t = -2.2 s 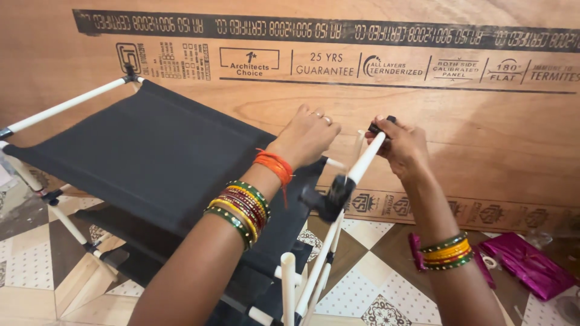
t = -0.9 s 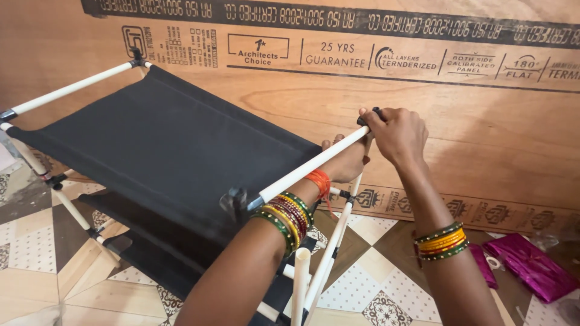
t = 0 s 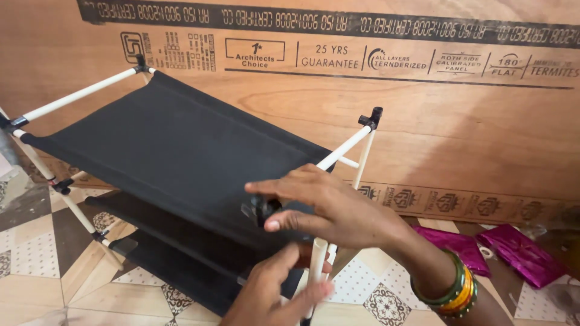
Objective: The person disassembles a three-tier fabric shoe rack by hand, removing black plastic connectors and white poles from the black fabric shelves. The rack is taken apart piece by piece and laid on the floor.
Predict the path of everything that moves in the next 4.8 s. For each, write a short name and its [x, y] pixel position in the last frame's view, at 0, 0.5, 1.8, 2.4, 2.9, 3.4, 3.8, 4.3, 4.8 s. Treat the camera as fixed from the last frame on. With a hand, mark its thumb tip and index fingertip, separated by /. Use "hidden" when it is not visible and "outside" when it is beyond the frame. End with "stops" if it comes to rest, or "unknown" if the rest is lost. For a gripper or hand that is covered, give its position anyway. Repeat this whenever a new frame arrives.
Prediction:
fabric shoe rack with white frame: [190, 217] [189, 215] [188, 212] [263, 202] [302, 222] [321, 249] [335, 245] [315, 234] [321, 247]
white pole with black connectors: [330, 161] [350, 162] [349, 170] [418, 118] [444, 110] [446, 99] stops
white pole with black connectors: [78, 95] [78, 95] [78, 95] [123, 107] [192, 141] [227, 183] [254, 192] [282, 189] [240, 178]
black fabric shelf with rods: [181, 152] [181, 152] [181, 152] [252, 139] [294, 152] [318, 170] [318, 170] [323, 153] [294, 178]
left hand: [324, 285]/[321, 266] [311, 250]/[316, 241] [222, 228]/[218, 205] [39, 172]/[47, 159] [181, 202]/[194, 192] [187, 175]/[196, 172] [216, 132]/[211, 123] [223, 127]/[227, 134] [215, 123]/[214, 133]
right hand: [273, 230]/[255, 190] [314, 224]/[296, 208] [305, 303]/[352, 238] [410, 204]/[409, 184] [394, 181]/[422, 170] [267, 163]/[268, 168] [206, 137]/[224, 108] [216, 144]/[224, 119] [205, 80]/[223, 69]

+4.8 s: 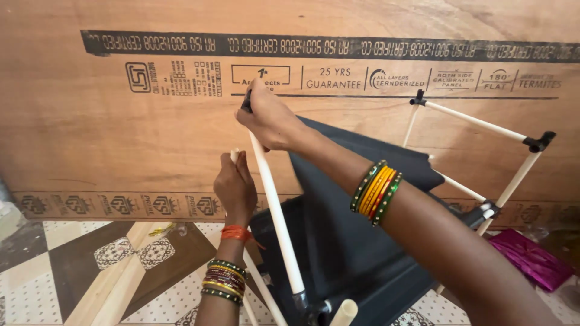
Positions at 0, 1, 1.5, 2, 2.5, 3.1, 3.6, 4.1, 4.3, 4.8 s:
fabric shoe rack with white frame: [362, 272] [398, 258] stops
white pole with black connectors: [275, 206] [258, 243] [261, 242] [251, 232] [250, 226] [268, 241] [251, 236] [248, 230] [251, 245] [247, 229]
black fabric shelf with rods: [362, 208] [358, 219] [364, 217] [371, 198] [368, 222] [372, 227] [377, 221] [380, 217] [383, 217] [379, 220]
left hand: [242, 152]/[239, 162] [246, 145]/[244, 140] [251, 142]/[248, 136] [230, 137]/[228, 132] [230, 138]/[223, 138] [257, 182]/[237, 164] [326, 258]/[312, 250] [312, 221]/[302, 223] [311, 211]/[303, 217] [326, 261]/[313, 257]
right hand: [239, 112]/[254, 101] [263, 153]/[254, 145] [261, 155]/[266, 147] [272, 165]/[277, 158] [289, 254]/[268, 240] [326, 266]/[320, 274] [334, 260]/[331, 269] [322, 235]/[318, 230] [316, 234]/[316, 218] [319, 262]/[325, 255]

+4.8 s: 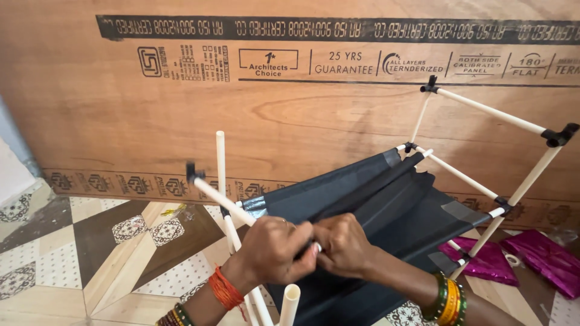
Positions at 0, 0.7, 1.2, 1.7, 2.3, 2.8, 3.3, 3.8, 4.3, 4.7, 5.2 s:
white pole with black connectors: [237, 212] [241, 241] [232, 185] [229, 185] [234, 224] [225, 201] [230, 217] [223, 179] [227, 163] [227, 219] [221, 190]
black fabric shelf with rods: [372, 208] [369, 203] [366, 199] [362, 202] [364, 205] [362, 205] [365, 203] [369, 206] [364, 207] [363, 205] [367, 201]
left hand: [315, 247]/[301, 243] [303, 188]/[301, 193] [302, 217]/[288, 212] [304, 237]/[283, 231] [287, 180]/[287, 190] [302, 210]/[287, 216] [302, 198]/[293, 200] [300, 236]/[286, 235] [299, 240]/[284, 246] [298, 205]/[291, 206] [307, 229]/[295, 233]
right hand: [311, 247]/[318, 240] [304, 194]/[318, 199] [311, 234]/[310, 224] [307, 245]/[305, 237] [301, 208]/[297, 191] [295, 224]/[304, 226] [294, 206]/[305, 207] [298, 243]/[306, 239] [299, 244]/[303, 239] [291, 206]/[302, 211] [293, 233]/[296, 227]

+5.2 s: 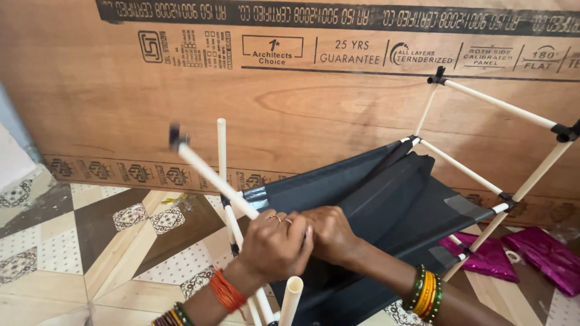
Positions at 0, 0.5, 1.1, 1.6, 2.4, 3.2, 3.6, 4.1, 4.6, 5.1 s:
white pole with black connectors: [222, 187] [259, 163] [231, 166] [288, 170] [394, 231] [223, 102] [269, 129] [267, 121] [298, 155] [299, 165]
black fabric shelf with rods: [372, 199] [372, 208] [370, 203] [376, 199] [369, 199] [372, 211] [379, 218] stops
left hand: [310, 227]/[298, 232] [309, 270]/[295, 271] [305, 255]/[294, 255] [284, 261]/[286, 259] [300, 205]/[294, 188] [255, 174]/[253, 194] [273, 176]/[274, 192] [293, 189]/[289, 204] [208, 128]/[205, 111] [196, 110]/[223, 109]
right hand: [295, 231]/[298, 225] [310, 261]/[314, 257] [302, 250]/[304, 244] [298, 255]/[300, 251] [291, 210]/[292, 203] [294, 265]/[283, 241] [288, 178]/[279, 150] [282, 170]/[274, 152] [337, 177]/[317, 172] [339, 187]/[317, 178]

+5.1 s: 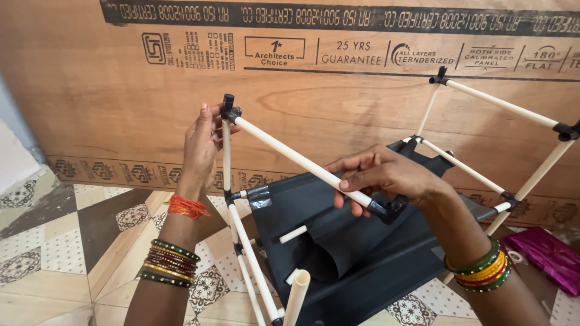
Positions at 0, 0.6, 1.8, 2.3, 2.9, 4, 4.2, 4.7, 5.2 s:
fabric shoe rack with white frame: [372, 235] [371, 239] [374, 236] [380, 238] [373, 235] [346, 223] stops
white pole with black connectors: [501, 103] [501, 103] [501, 103] [501, 103] [501, 103] [484, 108] [479, 113] [484, 111] [484, 111]
white pole with black connectors: [304, 163] [299, 176] [262, 173] [262, 172] [251, 171] [204, 119] [194, 125] [208, 139] [210, 137]
black fabric shelf with rods: [372, 213] [372, 213] [372, 213] [372, 213] [372, 213] [372, 213] [372, 213] [372, 213] [354, 208]
left hand: [201, 108]/[228, 107] [228, 114]/[234, 120] [307, 260]/[327, 249] [303, 258]/[326, 249] [297, 260]/[317, 254] [195, 210]/[220, 229] [179, 216]/[207, 239] [236, 250]/[225, 246] [238, 271]/[224, 243]
right hand: [343, 184]/[321, 176] [335, 202]/[316, 195] [306, 204]/[286, 202] [308, 216]/[291, 222] [313, 225]/[284, 233] [305, 280]/[285, 257] [304, 286]/[286, 265] [299, 270]/[279, 262] [313, 236]/[296, 223]

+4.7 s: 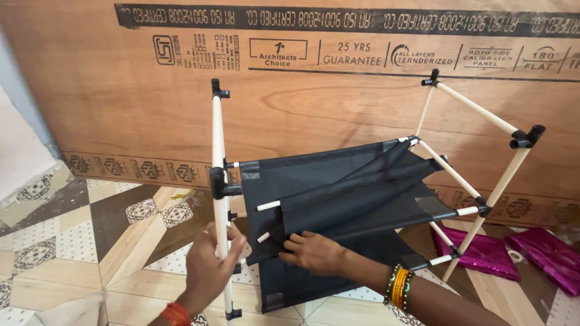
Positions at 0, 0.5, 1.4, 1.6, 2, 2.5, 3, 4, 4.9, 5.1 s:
fabric shoe rack with white frame: [344, 217] [343, 216] [347, 218] [340, 221] [341, 210] [340, 211] [338, 210] [354, 198] [372, 219] [382, 226]
white pole with black connectors: [476, 109] [476, 109] [476, 109] [476, 109] [476, 109] [476, 109] [476, 109] [476, 109] [527, 101] hidden
white pole with black connectors: [217, 134] [219, 133] [229, 131] [226, 126] [222, 126] [230, 129] [225, 127] [234, 147] [231, 166] [194, 167]
black fabric shelf with rods: [349, 197] [348, 196] [361, 190] [358, 198] [418, 264] [364, 324] [386, 318] hidden hidden hidden
left hand: [242, 240]/[231, 235] [243, 259]/[230, 232] [249, 255]/[239, 243] [240, 252]/[232, 233] [231, 252]/[226, 229] [232, 257]/[233, 236] [207, 226]/[221, 228] [240, 160]/[241, 168] [252, 165]/[254, 169] [236, 163]/[239, 171]
right hand: [301, 262]/[282, 255] [316, 231]/[299, 217] [348, 191]/[345, 185] [351, 201]/[349, 191] [389, 280]/[384, 271] outside/[341, 321] [296, 267]/[297, 260] [252, 167]/[247, 149] [268, 174]/[263, 168] [277, 178]/[274, 173]

